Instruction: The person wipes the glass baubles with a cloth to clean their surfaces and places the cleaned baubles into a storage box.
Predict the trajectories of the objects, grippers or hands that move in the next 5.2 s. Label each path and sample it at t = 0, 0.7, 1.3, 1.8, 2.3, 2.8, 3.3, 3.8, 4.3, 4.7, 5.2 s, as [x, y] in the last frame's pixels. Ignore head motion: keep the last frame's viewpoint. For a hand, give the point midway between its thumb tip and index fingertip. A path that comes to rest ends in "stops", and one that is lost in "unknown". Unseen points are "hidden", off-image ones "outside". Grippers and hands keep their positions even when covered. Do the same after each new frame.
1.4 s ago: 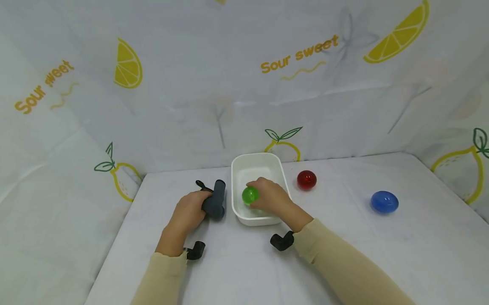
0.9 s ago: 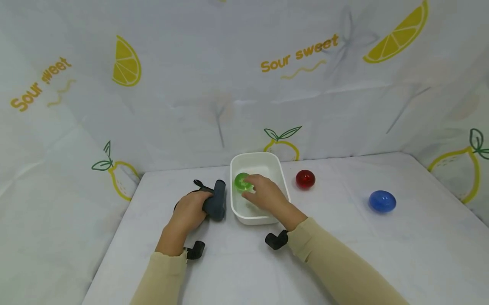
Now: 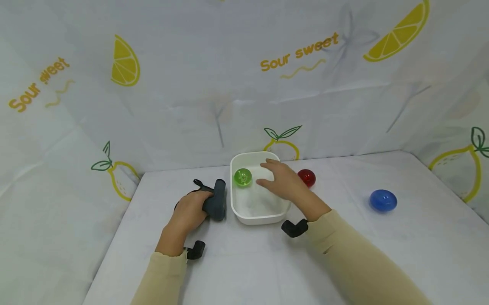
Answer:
red glass bauble: [307, 178] [306, 176] [305, 177] [309, 168] [291, 169] [266, 188] [262, 191] [266, 194] [270, 181] [273, 173] [269, 180]
dark grey cloth: [215, 202] [215, 202] [207, 193] [193, 174] [237, 179] [246, 190] [245, 188] [250, 188] [255, 176] [259, 170] [254, 168]
left hand: [215, 204] [216, 204] [209, 196] [201, 179] [235, 178] [255, 187] [258, 187] [260, 189] [262, 179] [268, 174] [260, 165]
right hand: [265, 174] [313, 176] [312, 180] [315, 168] [295, 169] [267, 190] [263, 191] [270, 198] [273, 186] [275, 179] [271, 184]

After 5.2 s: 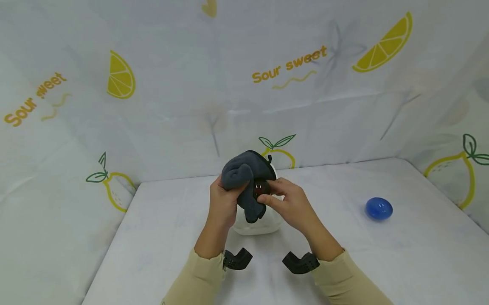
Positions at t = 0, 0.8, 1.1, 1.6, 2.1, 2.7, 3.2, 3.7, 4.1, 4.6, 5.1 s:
red glass bauble: [261, 189] [268, 186] [269, 183] [269, 183] stops
left hand: [252, 175] [263, 185] [260, 185] [262, 182] [259, 183] [261, 187] [263, 182] [259, 184] stops
right hand: [264, 193] [272, 189] [273, 187] [276, 185] [273, 189] [280, 188] [274, 188] [276, 189] [275, 187] [273, 192] [271, 189]

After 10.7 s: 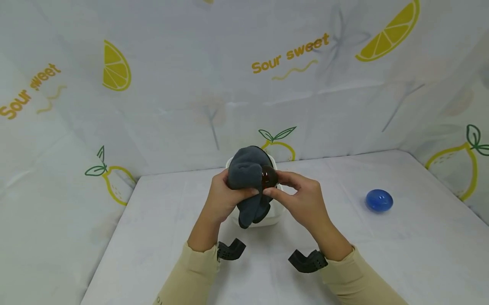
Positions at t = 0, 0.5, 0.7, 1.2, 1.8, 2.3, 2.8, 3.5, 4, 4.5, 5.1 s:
red glass bauble: [269, 177] [267, 179] [267, 179] [267, 180] [263, 180] [265, 183] [267, 190] [265, 183] stops

